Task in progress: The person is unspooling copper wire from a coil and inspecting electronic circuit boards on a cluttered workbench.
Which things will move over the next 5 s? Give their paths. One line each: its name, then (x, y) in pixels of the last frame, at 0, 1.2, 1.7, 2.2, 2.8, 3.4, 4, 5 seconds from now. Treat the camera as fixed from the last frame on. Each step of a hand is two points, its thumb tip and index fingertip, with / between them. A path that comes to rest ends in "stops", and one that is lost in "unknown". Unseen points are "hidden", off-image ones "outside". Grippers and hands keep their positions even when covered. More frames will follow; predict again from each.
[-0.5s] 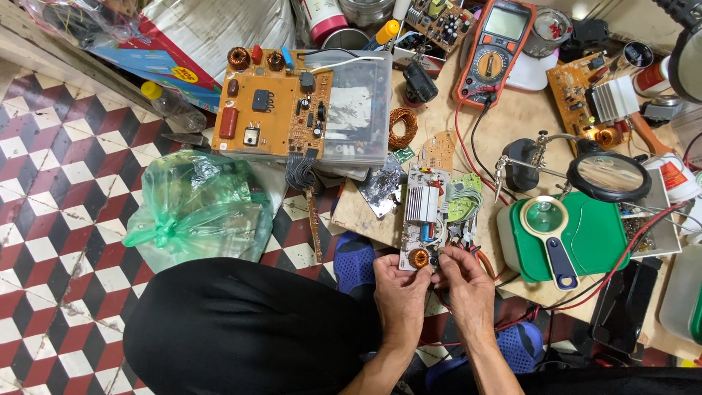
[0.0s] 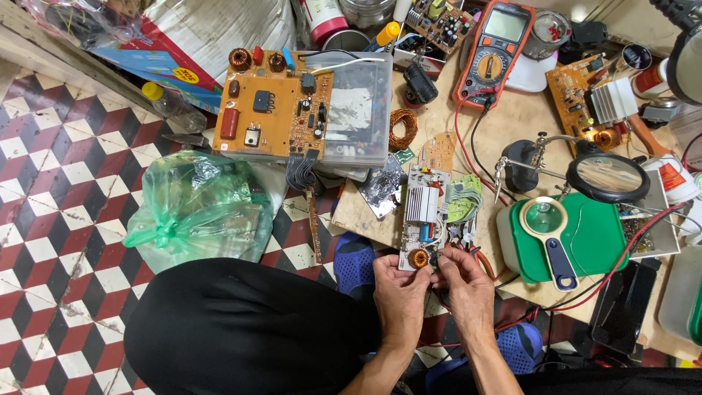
white circuit board with heatsink and copper coil: (423, 219) (427, 219) (430, 220) (431, 221) (438, 222) (442, 220) stops
cream handheld magnifying glass with dark blue handle: (550, 235) (550, 235) (550, 235) (550, 235) (567, 232) (473, 277) (478, 278) (479, 275)
left hand: (429, 270)/(403, 261) (433, 271)/(409, 262) (437, 273)/(412, 262) (432, 260)/(413, 249) (438, 266)/(421, 253) (452, 277)/(444, 259) (464, 277)/(451, 262) (466, 276)/(453, 262)
right hand: (444, 263)/(439, 252) (449, 260)/(441, 256) (449, 262)/(443, 256) (533, 261)/(528, 251) (553, 261)/(565, 255) (475, 297)/(465, 283) (480, 299)/(468, 284) (481, 297)/(468, 286)

